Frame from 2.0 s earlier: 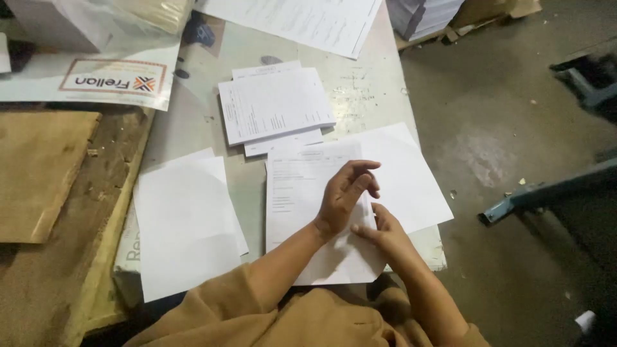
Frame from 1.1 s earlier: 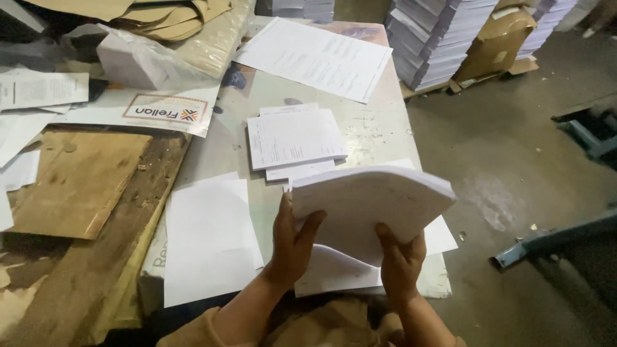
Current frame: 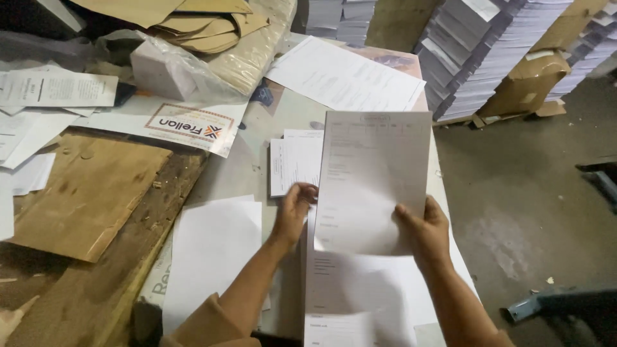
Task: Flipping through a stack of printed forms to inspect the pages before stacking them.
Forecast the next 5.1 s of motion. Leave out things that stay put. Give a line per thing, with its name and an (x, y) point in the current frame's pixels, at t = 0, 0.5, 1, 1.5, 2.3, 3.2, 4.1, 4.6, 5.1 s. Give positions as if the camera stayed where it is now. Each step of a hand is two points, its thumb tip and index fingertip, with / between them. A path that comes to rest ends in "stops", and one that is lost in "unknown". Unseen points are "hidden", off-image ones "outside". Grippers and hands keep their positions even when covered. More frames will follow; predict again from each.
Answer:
thin bundle of printed forms: (372, 183) (325, 151) (318, 165) stops
left hand: (312, 192)/(314, 192) (277, 201)/(274, 173) (276, 202)/(284, 178) (273, 203)/(285, 184) (387, 277)/(394, 270) (354, 275)/(356, 250) (369, 314)/(363, 269) (384, 268)/(387, 258) (380, 267)/(386, 262)
right hand: (393, 205)/(404, 198) (343, 161)/(350, 155) (342, 170)/(356, 167) (368, 209)/(380, 202) (406, 342)/outside (417, 339)/(425, 340) outside/(413, 314) outside/(412, 321) (413, 345)/(418, 346)

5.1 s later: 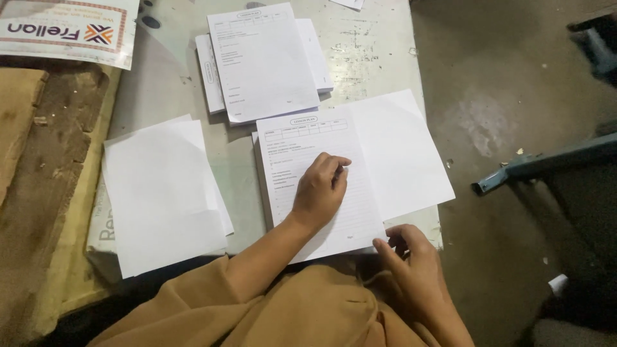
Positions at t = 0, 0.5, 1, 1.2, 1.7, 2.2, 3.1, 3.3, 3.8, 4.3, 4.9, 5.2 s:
left hand: (343, 171)/(349, 165) (341, 172)/(348, 165) (341, 172)/(348, 166) (342, 171)/(349, 166) (342, 172)/(349, 166) (344, 172)/(350, 165) (337, 163)/(335, 145) (338, 163)/(336, 144) (335, 160)/(333, 144) (336, 161)/(333, 143) (338, 159)/(326, 134) (355, 182)/(311, 124)
right hand: (379, 243)/(385, 242) (374, 238)/(383, 239) (376, 237)/(384, 239) (375, 237)/(385, 236) (376, 236)/(385, 241) (378, 231)/(389, 236) (363, 233)/(386, 248) (360, 243)/(388, 250) (366, 234)/(387, 246) (359, 238)/(384, 244) (357, 248)/(376, 252) (360, 252)/(375, 262)

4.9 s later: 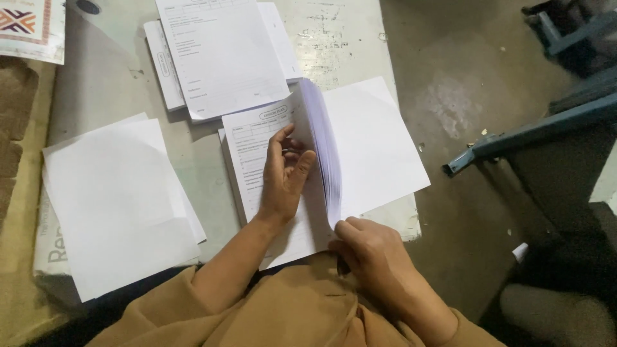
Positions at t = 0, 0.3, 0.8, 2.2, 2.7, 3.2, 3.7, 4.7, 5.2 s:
left hand: (309, 155)/(296, 128) (329, 179)/(279, 118) (324, 176)/(275, 117) (292, 169)/(310, 153) (325, 175)/(302, 157) (321, 169)/(303, 156) (306, 163)/(283, 138) (320, 165)/(297, 146) (317, 163)/(297, 147)
right hand: (335, 246)/(355, 249) (339, 250)/(354, 259) (338, 244)/(352, 258) (338, 235)/(370, 244) (336, 249)/(351, 255) (334, 251)/(350, 253) (336, 241)/(368, 247) (329, 248)/(352, 254) (333, 245)/(353, 252)

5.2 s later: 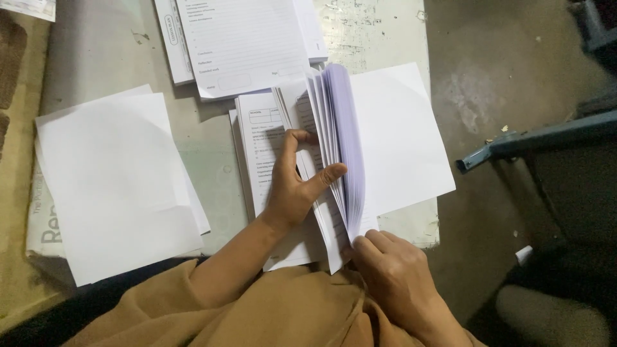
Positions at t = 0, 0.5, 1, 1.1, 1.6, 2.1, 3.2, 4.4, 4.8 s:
left hand: (342, 166)/(318, 142) (326, 162)/(295, 114) (341, 171)/(309, 123) (345, 174)/(307, 123) (341, 170)/(310, 121) (323, 162)/(290, 103) (340, 168)/(309, 120) (342, 171)/(317, 132) (342, 171)/(317, 132)
right hand: (348, 254)/(370, 265) (357, 247)/(384, 257) (348, 259)/(365, 264) (351, 258)/(368, 267) (343, 260)/(362, 263) (356, 248)/(385, 256) (352, 254)/(366, 266) stops

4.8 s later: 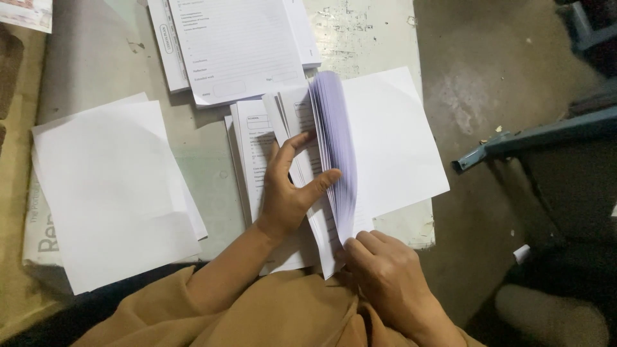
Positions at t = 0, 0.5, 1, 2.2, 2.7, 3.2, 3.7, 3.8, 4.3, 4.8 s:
left hand: (336, 174)/(310, 136) (323, 169)/(301, 128) (320, 169)/(294, 119) (319, 171)/(305, 119) (320, 171)/(313, 124) (317, 171)/(306, 119) (318, 170)/(305, 117) (317, 169)/(302, 117) (319, 169)/(291, 113) (320, 164)/(282, 109)
right hand: (348, 256)/(361, 268) (348, 249)/(371, 256) (351, 244)/(376, 257) (353, 244)/(371, 258) stops

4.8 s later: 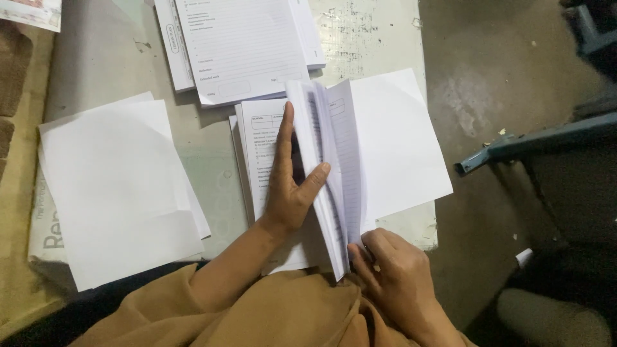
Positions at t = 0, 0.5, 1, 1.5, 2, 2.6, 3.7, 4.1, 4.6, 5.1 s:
left hand: (325, 164)/(288, 109) (334, 170)/(320, 128) (330, 167)/(327, 138) (341, 167)/(324, 129) (349, 182)/(311, 116) (349, 182)/(313, 119) (343, 178)/(300, 127) (332, 171)/(290, 107) (348, 185)/(324, 170) (348, 186)/(321, 172)
right hand: (353, 246)/(371, 262) (365, 242)/(388, 260) (360, 240)/(389, 259) (352, 247)/(376, 263) (346, 258)/(367, 270) (350, 258)/(367, 268) (353, 250)/(372, 266) (349, 253)/(379, 263) (361, 263)/(375, 271) (358, 261)/(370, 270)

